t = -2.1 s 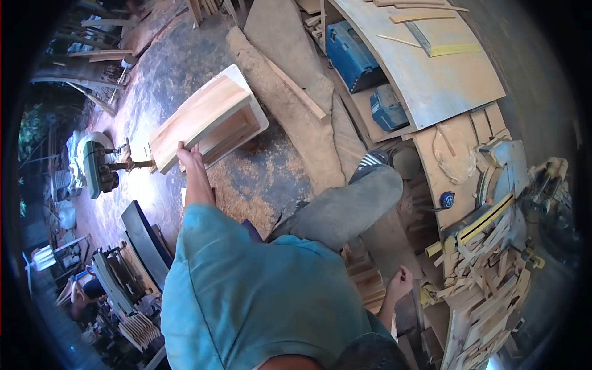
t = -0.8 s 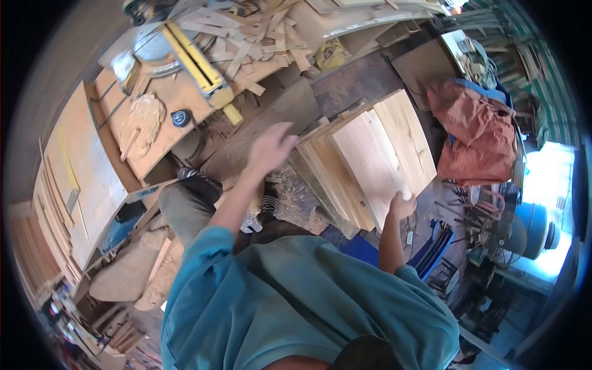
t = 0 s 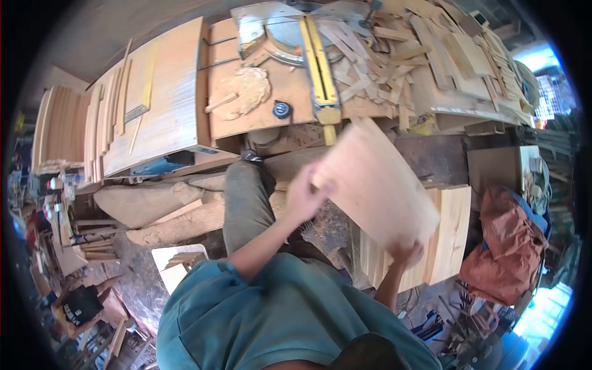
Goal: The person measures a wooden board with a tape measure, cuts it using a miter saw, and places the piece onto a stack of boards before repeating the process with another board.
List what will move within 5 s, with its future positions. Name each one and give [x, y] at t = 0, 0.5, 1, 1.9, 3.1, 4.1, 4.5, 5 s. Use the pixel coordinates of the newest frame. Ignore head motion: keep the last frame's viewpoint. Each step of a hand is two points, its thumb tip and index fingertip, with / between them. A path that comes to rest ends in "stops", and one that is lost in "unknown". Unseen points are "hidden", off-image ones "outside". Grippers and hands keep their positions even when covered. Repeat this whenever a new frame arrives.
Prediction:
wide pale wooden board: [376, 185] [252, 92] [255, 93] [255, 93] [255, 93] [255, 93] [256, 93] [247, 87]
blue and black tape measure: [281, 110] hidden hidden [304, 78] [326, 60] [326, 58] [336, 66] [327, 91]
left hand: [330, 184]/[320, 162] [193, 124]/[185, 121] [247, 157]/[247, 151] [191, 91]/[192, 89] [187, 81]/[185, 85] [188, 80]/[185, 84] [183, 82]/[182, 84] [175, 79]/[178, 88]
right hand: [412, 240]/[413, 239] [308, 80]/[319, 83] [273, 119]/[283, 106] [298, 80]/[286, 67] [324, 62]/[318, 52] [321, 65]/[318, 53] [333, 67]/[333, 51] [319, 80]/[317, 81]

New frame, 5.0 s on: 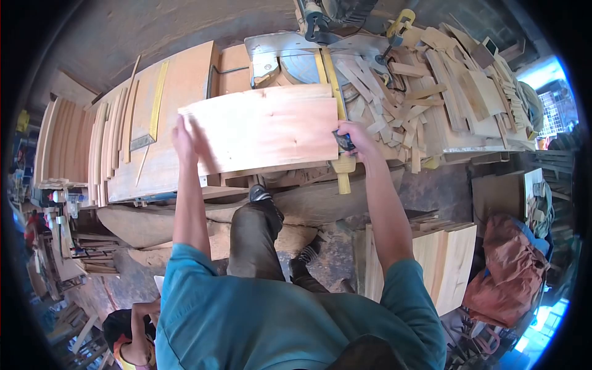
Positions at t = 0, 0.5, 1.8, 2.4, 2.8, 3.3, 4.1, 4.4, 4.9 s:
wide pale wooden board: [260, 128] [263, 104] [263, 103] [263, 103] [263, 103] [263, 103] [263, 103] [265, 103] [270, 94]
blue and black tape measure: [345, 142] [350, 124] [285, 181] [347, 127] [352, 125] [350, 125] [312, 163] [298, 152] [301, 154]
left hand: [184, 116]/[187, 123] [169, 128]/[174, 118] [279, 183]/[280, 176] [188, 139]/[189, 140] [195, 133]/[195, 135] [196, 133]/[196, 135] [183, 139]/[188, 135] [210, 143]/[201, 134] [218, 131]/[208, 121]
right hand: [339, 132]/[336, 132] [353, 115]/[344, 92] [280, 186]/[274, 163] [346, 133]/[333, 118] [352, 129]/[344, 116] [350, 131]/[344, 115] [314, 169]/[309, 153] [291, 160]/[292, 145] [326, 116]/[338, 107]

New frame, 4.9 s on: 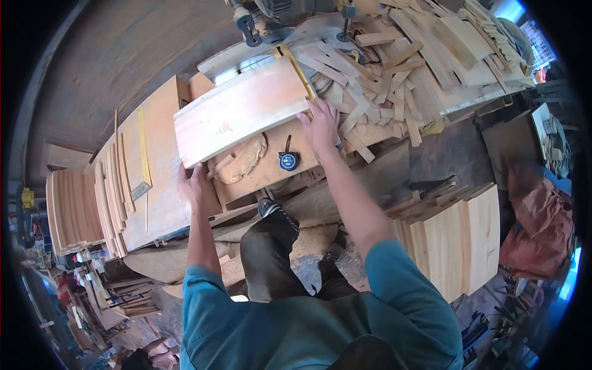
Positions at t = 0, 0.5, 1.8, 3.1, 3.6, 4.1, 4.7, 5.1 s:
wide pale wooden board: [241, 110] [240, 98] stops
left hand: [199, 164]/[188, 157] [197, 150]/[183, 146] stops
right hand: [298, 117]/[309, 103] [295, 101]/[308, 92] stops

